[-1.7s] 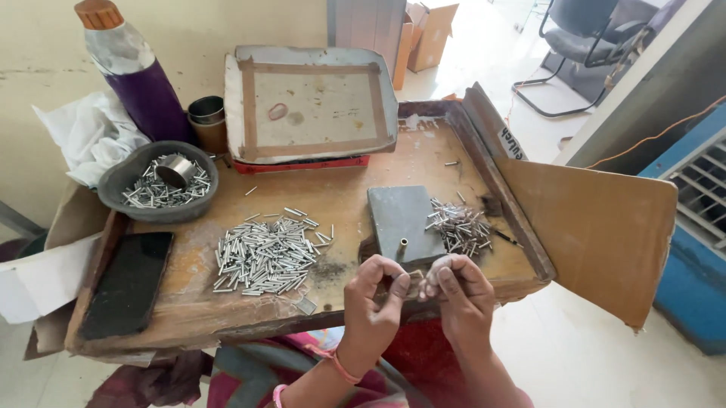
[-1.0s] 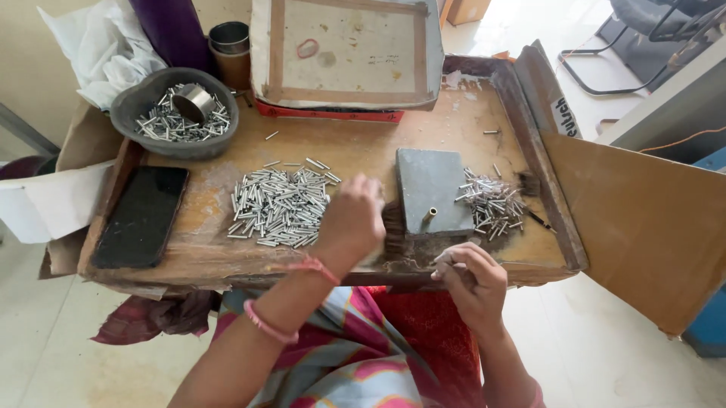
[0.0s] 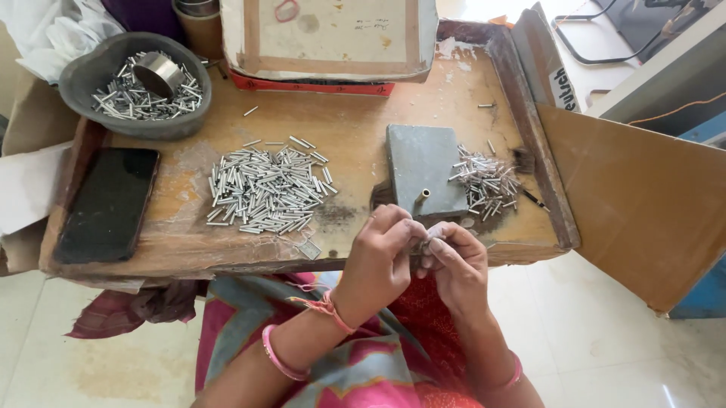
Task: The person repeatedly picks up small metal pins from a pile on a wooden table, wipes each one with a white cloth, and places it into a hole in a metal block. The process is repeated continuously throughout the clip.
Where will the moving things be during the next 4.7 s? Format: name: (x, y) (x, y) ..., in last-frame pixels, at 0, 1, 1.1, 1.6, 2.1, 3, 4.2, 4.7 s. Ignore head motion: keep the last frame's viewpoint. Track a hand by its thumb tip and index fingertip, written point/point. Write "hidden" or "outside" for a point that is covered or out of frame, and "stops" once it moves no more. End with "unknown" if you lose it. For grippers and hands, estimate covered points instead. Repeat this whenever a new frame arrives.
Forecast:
small metal pin: (422, 240) (414, 256) (412, 259) (412, 258) (413, 257) (418, 262) hidden hidden
left hand: (402, 242)/(415, 233) (406, 259)/(406, 256) (408, 262)/(402, 256) (406, 261)/(401, 258) (405, 259)/(398, 256) (415, 262)/(407, 268) (400, 222)/(398, 173) (355, 146)/(382, 147)
right hand: (435, 242)/(432, 237) (431, 263)/(432, 256) (431, 263)/(433, 257) (425, 263)/(426, 260) (428, 264)/(430, 247) (428, 266)/(432, 262) (431, 198)/(433, 175) (404, 192)/(404, 186)

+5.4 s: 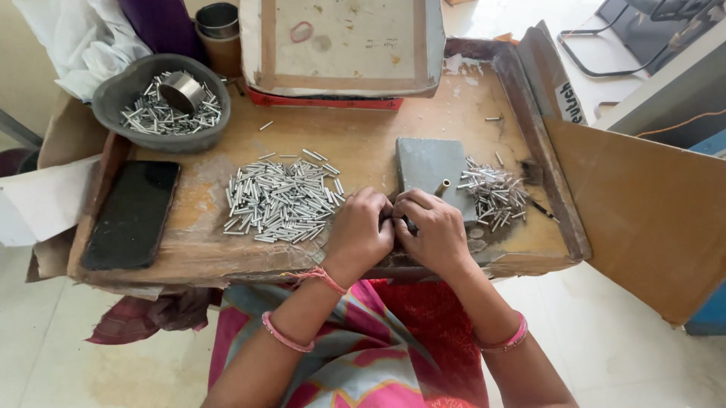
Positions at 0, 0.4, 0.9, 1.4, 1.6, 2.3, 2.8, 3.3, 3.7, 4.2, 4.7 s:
small metal pin: hidden hidden hidden hidden hidden (425, 252) (421, 263) (417, 275) (418, 276) (412, 266) (424, 274)
thin copper wire: hidden (398, 218) (421, 262) (413, 266) (419, 260) hidden hidden hidden hidden hidden hidden
left hand: (388, 222)/(387, 215) (387, 226)/(386, 218) (406, 266)/(413, 264) (404, 264)/(403, 264) (343, 219)/(353, 206) (412, 258)/(420, 249) (410, 279)/(417, 260) (412, 278)/(406, 272) (416, 282)/(408, 276) (408, 274)/(401, 269) (415, 273)/(410, 276)
right hand: (397, 222)/(397, 214) (417, 222)/(416, 215) (425, 268)/(418, 268) (421, 274)/(425, 266) (426, 261)/(427, 255) (437, 253)/(431, 252) (427, 279)/(420, 266) (434, 281)/(434, 274) (435, 280)/(435, 273) (422, 276)/(426, 264) (431, 277)/(433, 262)

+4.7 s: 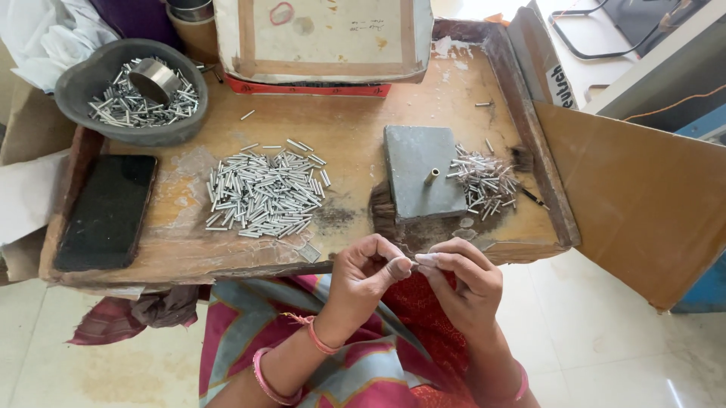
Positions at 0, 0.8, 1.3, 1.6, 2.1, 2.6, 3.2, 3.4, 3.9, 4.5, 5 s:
small metal pin: (415, 263) (415, 261) (409, 242) hidden hidden hidden hidden hidden hidden hidden hidden
left hand: (406, 262)/(400, 265) (416, 263)/(403, 269) (406, 243)/(398, 253) (417, 251)/(384, 191) (357, 174)/(381, 161) (371, 216)/(371, 201) (382, 206)/(375, 184) (387, 190)/(385, 175) (393, 243)/(410, 232) (407, 262)/(403, 263) (327, 191)/(331, 179)
right hand: (422, 267)/(424, 251) (420, 267)/(426, 261) (416, 248)/(419, 240) (461, 178)/(470, 168) (387, 217)/(385, 206) (384, 217)/(385, 208) (409, 252)/(410, 243) (405, 261)/(404, 248) (415, 259)/(417, 252) (416, 272)/(423, 254) (414, 254)/(415, 250)

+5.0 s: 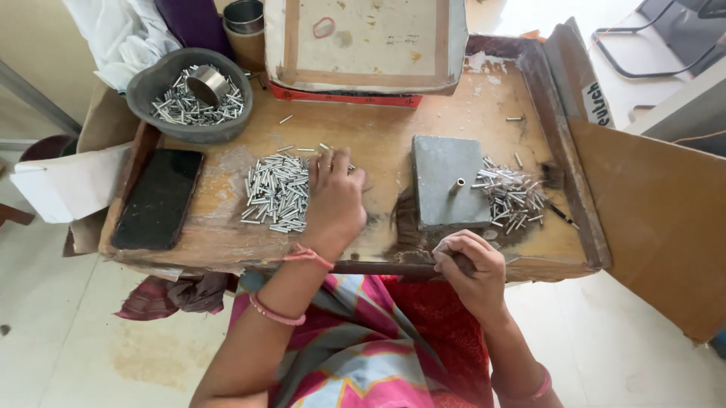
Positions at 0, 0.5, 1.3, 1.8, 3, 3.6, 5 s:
small metal pin: hidden hidden hidden (414, 224) (429, 253) (431, 263) (437, 263)
left hand: (358, 191)/(362, 179) (357, 195)/(362, 188) (348, 162)/(351, 157) (404, 224)/(408, 218) (419, 259)/(416, 254) (427, 268)/(419, 265) (433, 264)/(422, 264)

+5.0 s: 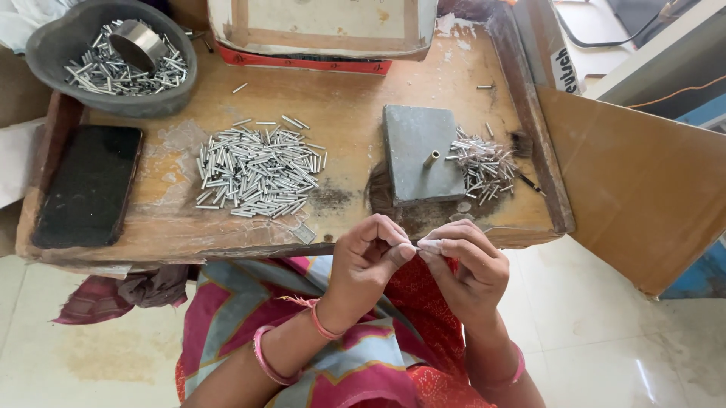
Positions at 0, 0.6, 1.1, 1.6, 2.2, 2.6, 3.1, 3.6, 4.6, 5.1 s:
small metal pin: (416, 248) (407, 233) hidden hidden hidden hidden hidden hidden hidden hidden
thin copper wire: hidden hidden hidden hidden (395, 205) (398, 228) (401, 257) (404, 253) (402, 231) hidden
left hand: (412, 250)/(401, 250) (404, 235)/(395, 246) (385, 218)/(381, 186) (379, 206)/(381, 195) (379, 210)/(377, 201) (380, 206)/(385, 198) (394, 267)/(404, 256) (402, 259)/(399, 257) (370, 221)/(380, 210) (401, 255)/(413, 241)
right hand: (421, 250)/(429, 244) (415, 237)/(417, 229) (456, 188)/(463, 179) (387, 213)/(384, 198) (415, 213)/(419, 209) (402, 246)/(400, 235) (410, 264)/(407, 257) (406, 269)/(416, 253) (411, 236)/(416, 231) (419, 241)/(413, 241)

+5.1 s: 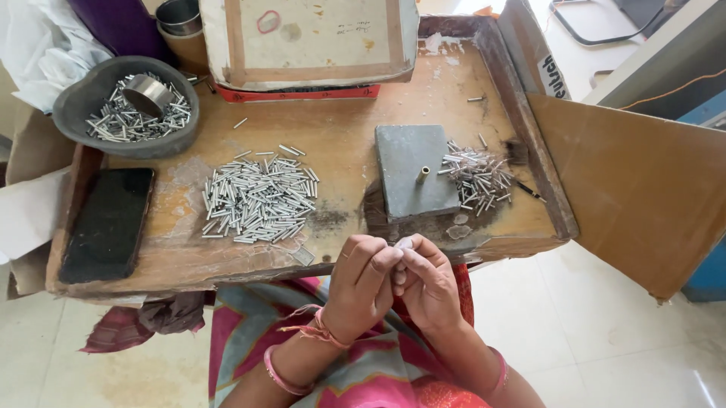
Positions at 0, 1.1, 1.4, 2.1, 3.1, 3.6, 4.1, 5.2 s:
small metal pin: hidden (406, 264) (405, 266) (402, 262) (401, 262) (408, 270) (413, 271) (397, 245)
left hand: (389, 265)/(396, 250) (399, 269)/(393, 263) (402, 271)/(394, 269) (399, 268)/(391, 266) (400, 269)/(390, 266) (401, 269)/(396, 270) (411, 274)/(399, 272) (396, 247)/(387, 258)
right hand: (410, 251)/(405, 251) (426, 270)/(425, 263) (425, 270)/(424, 263) (416, 271)/(419, 265) (411, 270)/(414, 265) (414, 272)/(415, 258) (419, 272)/(423, 264) (408, 255)/(408, 248)

